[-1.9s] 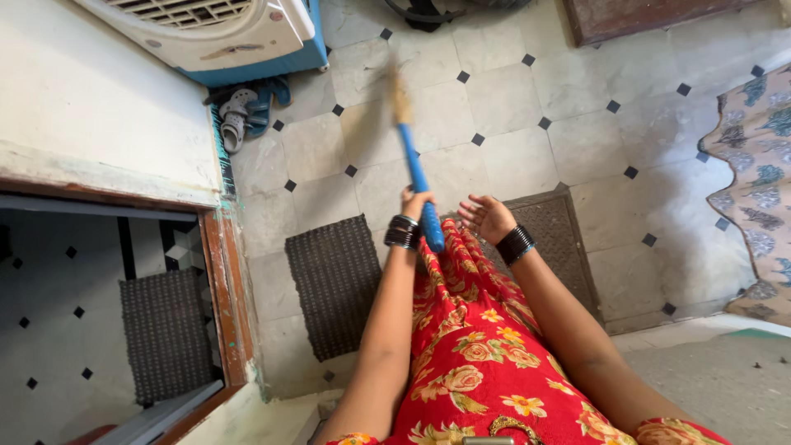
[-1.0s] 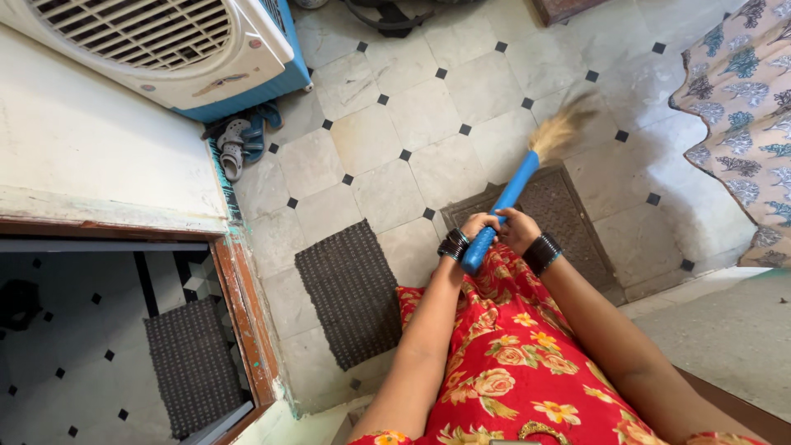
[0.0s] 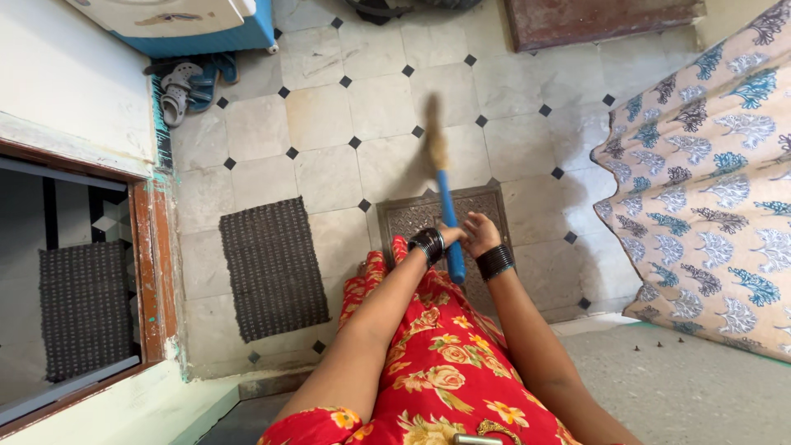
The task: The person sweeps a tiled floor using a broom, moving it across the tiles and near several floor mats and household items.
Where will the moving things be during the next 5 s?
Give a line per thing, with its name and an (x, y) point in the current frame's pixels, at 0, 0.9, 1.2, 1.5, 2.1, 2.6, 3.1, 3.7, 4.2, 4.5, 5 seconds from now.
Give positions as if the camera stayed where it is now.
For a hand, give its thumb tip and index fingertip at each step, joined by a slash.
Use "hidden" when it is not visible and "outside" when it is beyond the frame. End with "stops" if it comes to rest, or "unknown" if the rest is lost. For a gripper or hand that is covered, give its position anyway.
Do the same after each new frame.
grass broom with blue handle: (444, 185) (308, 184) (369, 176) (400, 177) (225, 173) (355, 137) (342, 87) (369, 86) (339, 27) (254, 4) (355, 18)
left hand: (466, 237)/(460, 240) (353, 209)/(330, 210) (390, 224)/(378, 213) (361, 219)/(369, 206) (268, 195)/(261, 195) (360, 181)/(357, 180) (337, 137)/(339, 133) (375, 137)/(371, 131) (319, 73)/(325, 77) (285, 48)/(279, 46) (332, 62)/(346, 64)
right hand: (476, 212)/(467, 211) (420, 210)/(414, 209) (410, 206)/(405, 206) (364, 201)/(362, 206) (331, 199)/(324, 202) (368, 150)/(368, 155) (365, 123)/(361, 125) (395, 105)/(390, 107) (349, 57)/(347, 59) (330, 49)/(327, 52) (333, 43)/(330, 53)

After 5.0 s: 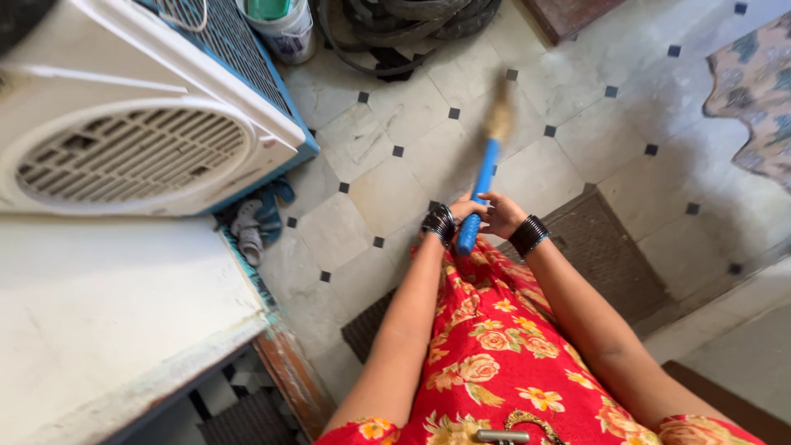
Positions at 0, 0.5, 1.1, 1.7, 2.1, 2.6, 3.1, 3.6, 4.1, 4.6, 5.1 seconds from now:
grass broom with blue handle: (489, 157) (455, 144) (508, 79) (601, 41) (545, 55) (688, 75) outside (642, 30) (584, 129) (613, 31) (532, 154)
left hand: (489, 214)/(486, 198) (490, 190)/(462, 158) (542, 108)/(530, 86) (563, 44)/(567, 26) (585, 66)/(583, 53) (627, 50)/(633, 44) outside outside (602, 8)/(605, 29) (590, 26)/(598, 37) (527, 85)/(526, 116)
right hand: (482, 195)/(475, 202) (469, 179)/(458, 185) (531, 104)/(520, 107) (563, 64)/(555, 67) (592, 75)/(572, 71) (629, 78)/(626, 82) (582, 7)/(574, 5) (627, 37)/(620, 38) (601, 90)/(594, 88) (589, 67)/(584, 54) (512, 135)/(509, 131)

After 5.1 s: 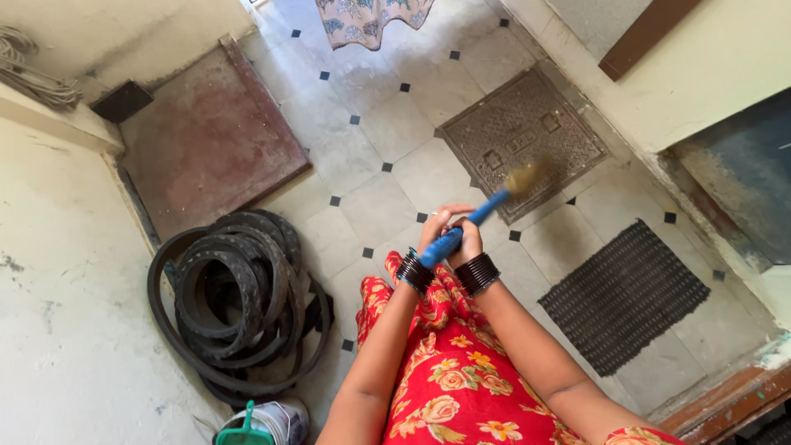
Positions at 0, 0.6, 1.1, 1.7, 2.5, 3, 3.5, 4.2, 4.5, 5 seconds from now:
grass broom with blue handle: (492, 204) (447, 222) (533, 265) (382, 198) (382, 245) (401, 184) (471, 268) (532, 239) (516, 251) (485, 132)
left hand: (444, 213)/(466, 211) (508, 285)/(512, 282) (487, 283)/(493, 299) (412, 250)/(418, 245) (353, 228)/(361, 242) (411, 259)/(414, 266) (439, 256)/(441, 257) (506, 265)/(498, 245) (482, 250)/(471, 247) (524, 186)/(507, 189)
right hand: (457, 218)/(454, 221) (495, 247)/(486, 243) (498, 252)/(493, 258) (409, 224)/(401, 226) (378, 224)/(376, 222) (411, 232)/(405, 234) (451, 243)/(448, 247) (513, 257)/(507, 258) (485, 250)/(478, 252) (518, 187)/(502, 196)

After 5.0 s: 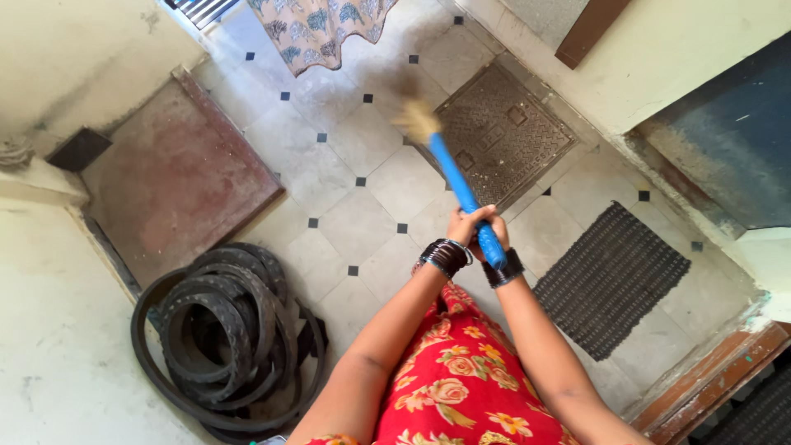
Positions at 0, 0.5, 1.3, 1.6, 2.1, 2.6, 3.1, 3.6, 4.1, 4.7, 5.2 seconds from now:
grass broom with blue handle: (442, 156) (496, 186) (521, 125) (524, 90) (508, 2) (463, 7) (493, 44) (483, 43) (471, 73) (525, 175) (509, 52)
left hand: (488, 207)/(473, 208) (474, 186)/(476, 200) (486, 143)/(480, 148) (465, 115)/(465, 119) (477, 79)/(475, 84) (470, 82)/(467, 85) (486, 98)/(483, 104) (507, 110)/(501, 113) (494, 119)/(493, 116) (507, 131)/(515, 130) (531, 45)/(538, 48)
right hand: (483, 207)/(468, 219) (470, 188)/(455, 196) (499, 145)/(496, 149) (494, 98)/(497, 101) (533, 49)/(530, 46) (471, 49)/(475, 51) (489, 86)/(494, 87) (533, 77)/(537, 79) (521, 95)/(520, 98) (537, 105)/(540, 102) (549, 48)/(548, 53)

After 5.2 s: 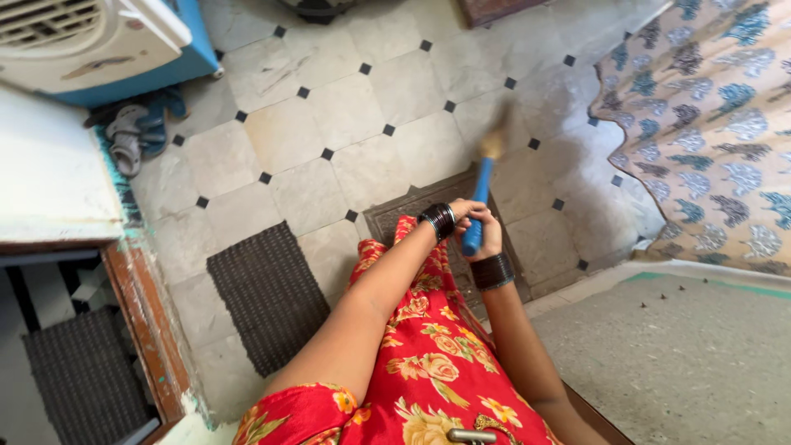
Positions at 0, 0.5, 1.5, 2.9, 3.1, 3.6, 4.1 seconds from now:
grass broom with blue handle: (484, 173) (334, 194) (317, 254) (259, 184) (164, 198) (83, 218) (189, 163)
left hand: (485, 206)/(481, 215) (383, 241)/(371, 236) (357, 297)/(343, 284) (197, 252)/(204, 241) (162, 256)/(166, 248) (121, 216)/(129, 211) (113, 194)/(127, 190)
right hand: (471, 210)/(467, 209) (383, 262)/(381, 265) (349, 318)/(349, 320) (231, 229)/(234, 230) (171, 267)/(170, 261) (144, 220)/(135, 227) (172, 190)/(179, 191)

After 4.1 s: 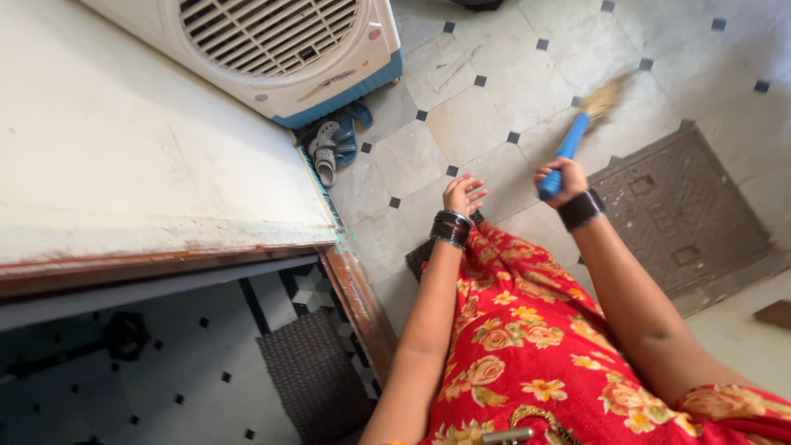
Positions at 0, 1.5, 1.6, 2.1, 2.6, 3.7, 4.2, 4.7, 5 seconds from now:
grass broom with blue handle: (577, 130) outside outside (599, 1) outside outside outside outside outside
left hand: (470, 177)/(472, 174) (507, 61)/(506, 67) (508, 61)/(507, 68) (572, 42)/(573, 50) outside outside outside outside outside
right hand: (552, 161)/(554, 162) (532, 48)/(531, 49) (540, 51)/(536, 52) (649, 47)/(624, 48) outside outside outside outside outside

